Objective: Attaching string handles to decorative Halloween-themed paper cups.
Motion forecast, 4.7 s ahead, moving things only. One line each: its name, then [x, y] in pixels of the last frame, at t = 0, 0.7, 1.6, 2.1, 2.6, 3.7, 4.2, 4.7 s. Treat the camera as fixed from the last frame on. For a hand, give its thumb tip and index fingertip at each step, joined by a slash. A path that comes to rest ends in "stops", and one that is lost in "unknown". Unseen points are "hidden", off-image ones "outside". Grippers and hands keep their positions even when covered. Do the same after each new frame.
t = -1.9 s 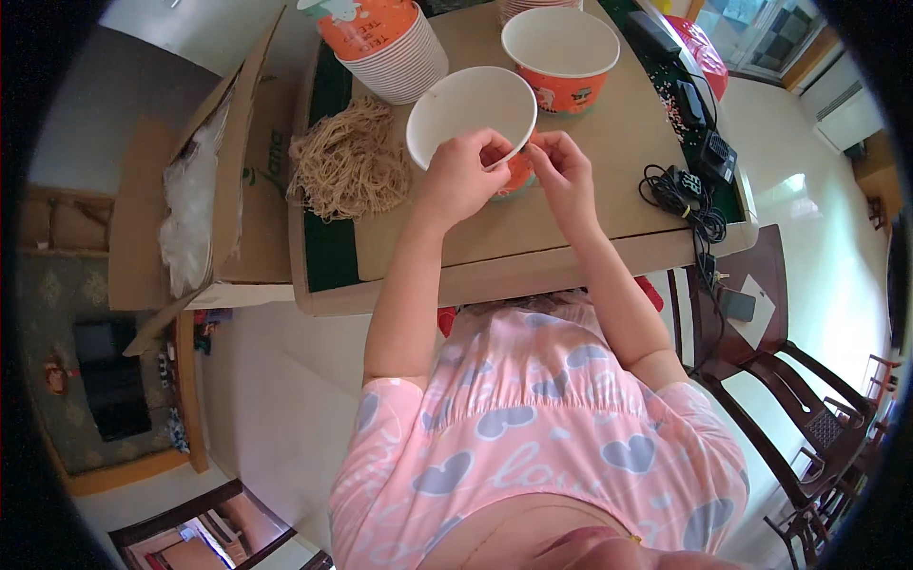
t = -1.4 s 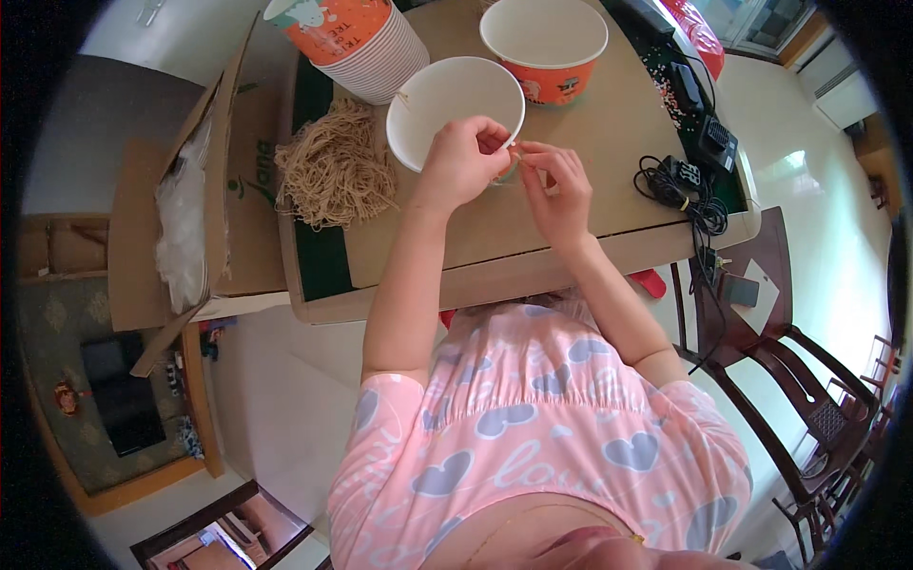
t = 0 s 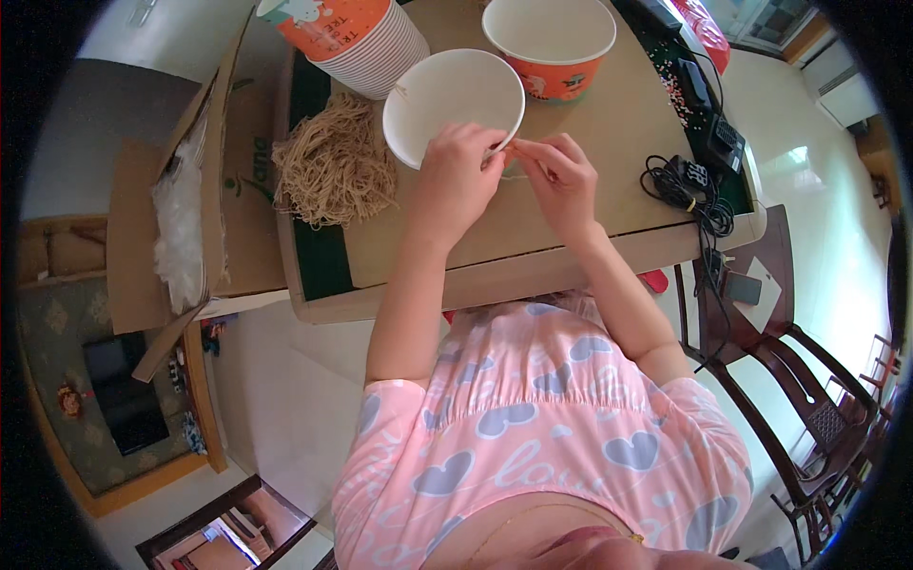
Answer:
orange Halloween paper cup: [454, 108] [455, 104] [458, 106] [460, 103] [462, 100] [445, 139] [434, 133] [434, 132]
piece of tan twine: [509, 151] [509, 153] [531, 173] [513, 179] [501, 177] [391, 145] [499, 189] [498, 184]
left hand: [498, 152]/[500, 133] [497, 151]/[500, 142] [518, 179]/[513, 174] [497, 139]/[500, 129] [499, 141]/[503, 134] [374, 150]/[366, 139] [495, 206]/[483, 192] [491, 200]/[476, 189]
right hand: [523, 158]/[520, 144] [522, 163]/[517, 147] [527, 179]/[529, 174] [523, 156]/[534, 154] [520, 153]/[529, 148] [507, 180]/[507, 174] [511, 179]/[509, 172] [507, 172]/[505, 168]

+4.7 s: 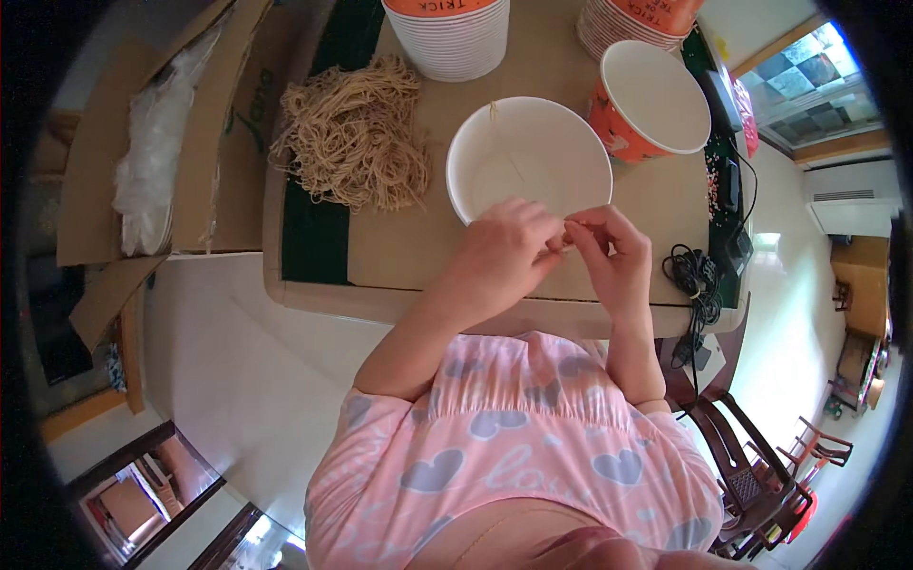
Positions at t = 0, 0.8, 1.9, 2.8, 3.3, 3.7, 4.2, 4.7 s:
orange Halloween paper cup: [529, 165] [510, 164] [515, 163] [516, 162] [522, 152] [523, 155] [505, 154] [500, 156]
piece of tan twine: [562, 238] [556, 231] [568, 228] [558, 212] [558, 201] [558, 211] [560, 203] [547, 200]
left hand: [550, 251]/[543, 237] [568, 242]/[563, 236] [576, 235]/[571, 230] [518, 229]/[527, 233] [546, 224]/[548, 214] [550, 218]/[549, 207] [555, 199]/[554, 211] [539, 205]/[537, 202]
right hand: [572, 227]/[572, 223] [617, 214]/[623, 196] [600, 235]/[598, 221] [577, 190]/[573, 183] [565, 205]/[565, 198] [568, 215]/[571, 208] [563, 213]/[568, 204] [556, 217]/[557, 193]

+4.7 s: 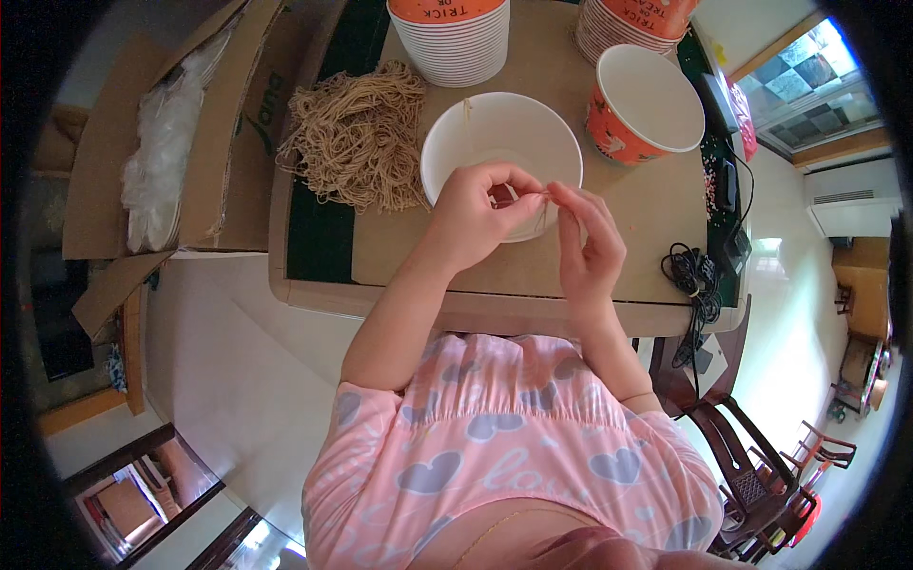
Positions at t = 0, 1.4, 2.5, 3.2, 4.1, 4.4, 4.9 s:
orange Halloween paper cup: [501, 154] [502, 154] [505, 157] [506, 159] [519, 184] [505, 240] [504, 220]
piece of tan twine: [546, 197] [520, 195] [525, 194] [518, 193] [554, 185] [568, 173] [505, 152]
left hand: [539, 202]/[537, 199] [508, 196]/[506, 184] [510, 194]/[507, 184] [507, 187]/[503, 183] [523, 159]/[514, 161] [543, 175]/[539, 156] [445, 173]/[455, 174]
right hand: [555, 213]/[556, 190] [529, 209]/[536, 202] [530, 205]/[533, 200] [530, 207]/[535, 203] [580, 226]/[588, 217] [577, 191]/[576, 174] [568, 162]/[562, 165]

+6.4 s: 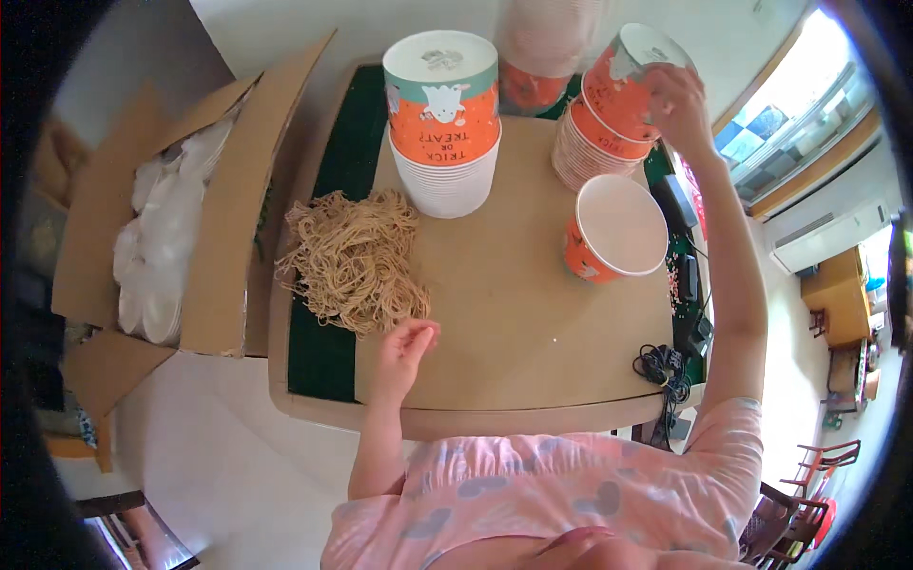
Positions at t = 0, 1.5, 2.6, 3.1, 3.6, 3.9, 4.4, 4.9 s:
orange Halloween paper cup: [632, 85] [629, 141] stops
orange Halloween paper cup: [616, 229] [609, 236] [551, 290] [551, 290] [551, 290] [551, 290] [530, 275] [538, 278]
piece of tan twine: hidden hidden hidden [446, 377] [493, 365] [531, 383] [519, 376] [540, 366]
left hand: [429, 330]/[435, 325] [431, 359]/[432, 351] [411, 324]/[409, 316] [487, 403]/[482, 399] [407, 352]/[407, 342] [438, 323]/[457, 296] [528, 321]/[537, 308] [546, 357]/[522, 366]
right hand: [659, 91]/[649, 80] [607, 275]/[610, 265] [558, 380]/[557, 375] [508, 394]/[504, 386] [630, 357]/[628, 360] [584, 357]/[585, 358] [546, 320]/[541, 319] [540, 369]/[544, 361]

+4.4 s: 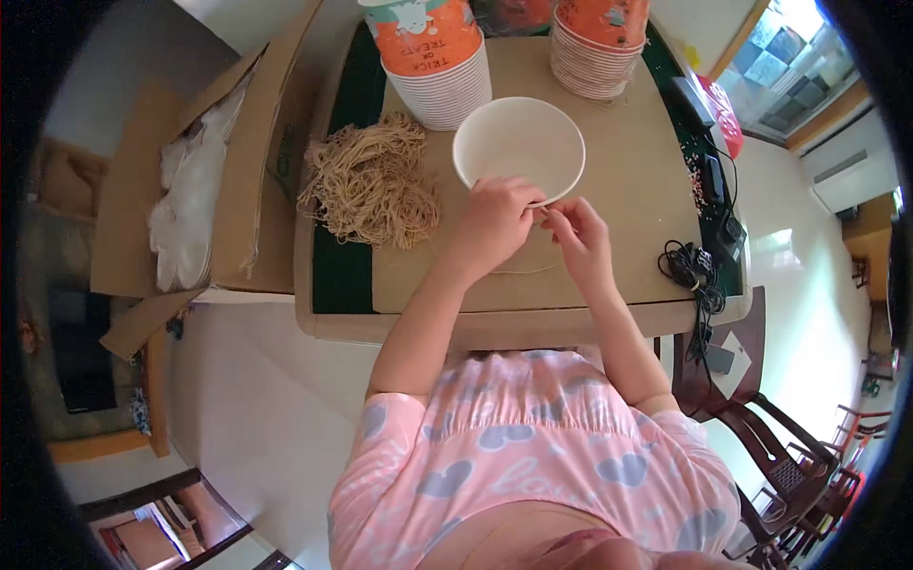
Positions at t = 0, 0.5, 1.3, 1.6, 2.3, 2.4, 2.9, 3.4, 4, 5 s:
orange Halloween paper cup: [519, 154] [524, 151] [524, 151] [524, 151] [524, 151] [524, 151] [524, 151] [524, 151] [514, 152] [503, 169]
piece of tan twine: [531, 271] [545, 251] [533, 269] [538, 270] [525, 270] [530, 269] [530, 272] [529, 270] [515, 271] [507, 255]
left hand: [532, 209]/[539, 195] [548, 237]/[527, 252] [537, 246]/[530, 248] [537, 222]/[538, 215] [530, 203]/[541, 186] [530, 233]/[547, 211] [535, 248]/[532, 238] [540, 225]/[535, 222] [527, 199]/[537, 194] [526, 180]/[517, 171]
right hand: [552, 208]/[547, 210] [547, 256]/[550, 247] [545, 252]/[549, 246] [545, 227]/[549, 230] [549, 218]/[547, 223] [550, 229]/[548, 234] [543, 248]/[544, 250] [544, 235]/[548, 233] [537, 209]/[540, 211] [538, 194]/[541, 187]

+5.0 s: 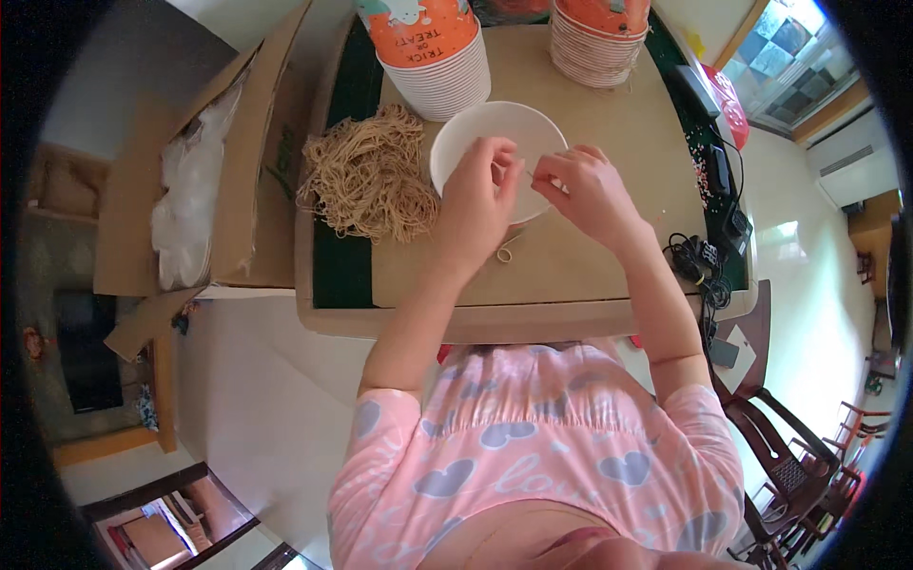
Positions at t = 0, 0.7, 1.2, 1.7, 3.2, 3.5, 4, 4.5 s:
orange Halloween paper cup: [501, 160] [531, 140] [506, 175] [513, 175] [513, 159] [505, 157] [482, 159] [484, 159]
piece of tan twine: [506, 248] [470, 257] [543, 231] [553, 227] [560, 198] [550, 205] [543, 194] [541, 194]
left hand: [525, 171]/[515, 162] [535, 209]/[522, 202] [533, 227]/[528, 215] [553, 218]/[544, 215] [555, 211]/[546, 203] [545, 186]/[544, 193] [538, 174]/[543, 184] [533, 190]/[533, 186]
right hand: [538, 185]/[541, 177] [528, 195]/[532, 189] [552, 242]/[550, 232] [571, 199]/[568, 197] [564, 187]/[563, 184] [559, 193]/[558, 189] [550, 194]/[549, 175] [550, 191]/[547, 177]

